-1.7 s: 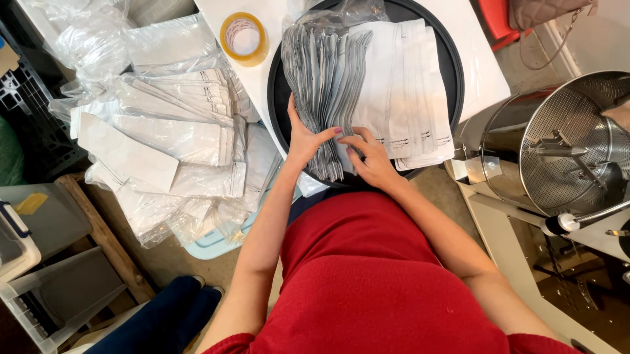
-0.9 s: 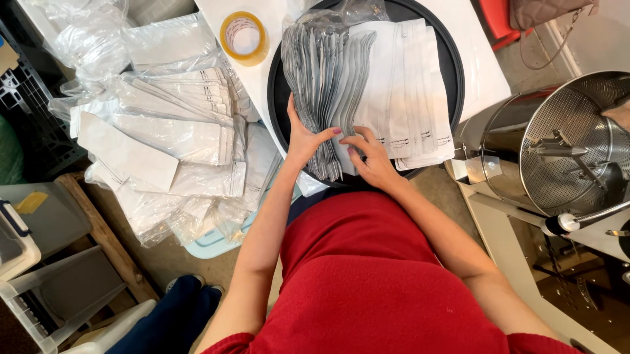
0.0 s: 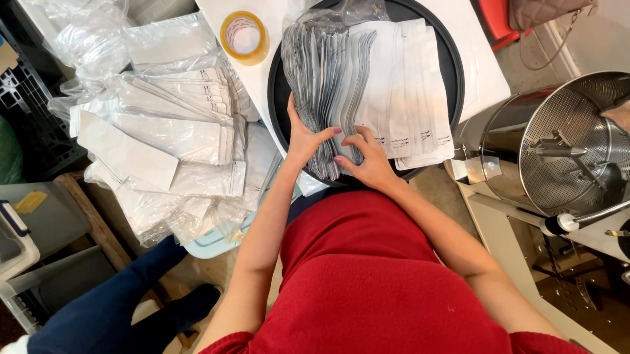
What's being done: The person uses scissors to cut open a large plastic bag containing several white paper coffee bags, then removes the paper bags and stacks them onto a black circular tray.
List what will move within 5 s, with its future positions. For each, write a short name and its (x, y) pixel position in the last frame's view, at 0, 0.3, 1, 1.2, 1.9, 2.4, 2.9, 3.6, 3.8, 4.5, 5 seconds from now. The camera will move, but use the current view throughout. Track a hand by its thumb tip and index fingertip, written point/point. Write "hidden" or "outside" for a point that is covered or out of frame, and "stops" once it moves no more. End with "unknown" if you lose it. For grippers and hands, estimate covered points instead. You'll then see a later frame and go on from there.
right hand: (338, 158)/(344, 144) (345, 153)/(344, 143) (351, 150)/(352, 127) (359, 142)/(369, 107) (324, 142)/(334, 107) (335, 143)/(337, 109) (354, 132)/(351, 111) (342, 149)/(350, 126) stops

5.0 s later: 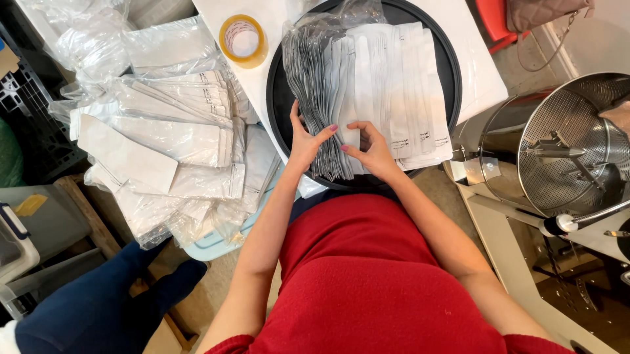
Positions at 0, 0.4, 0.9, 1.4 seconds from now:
right hand: (344, 147)/(351, 126) (347, 145)/(351, 128) (344, 143)/(338, 136) (350, 141)/(349, 141)

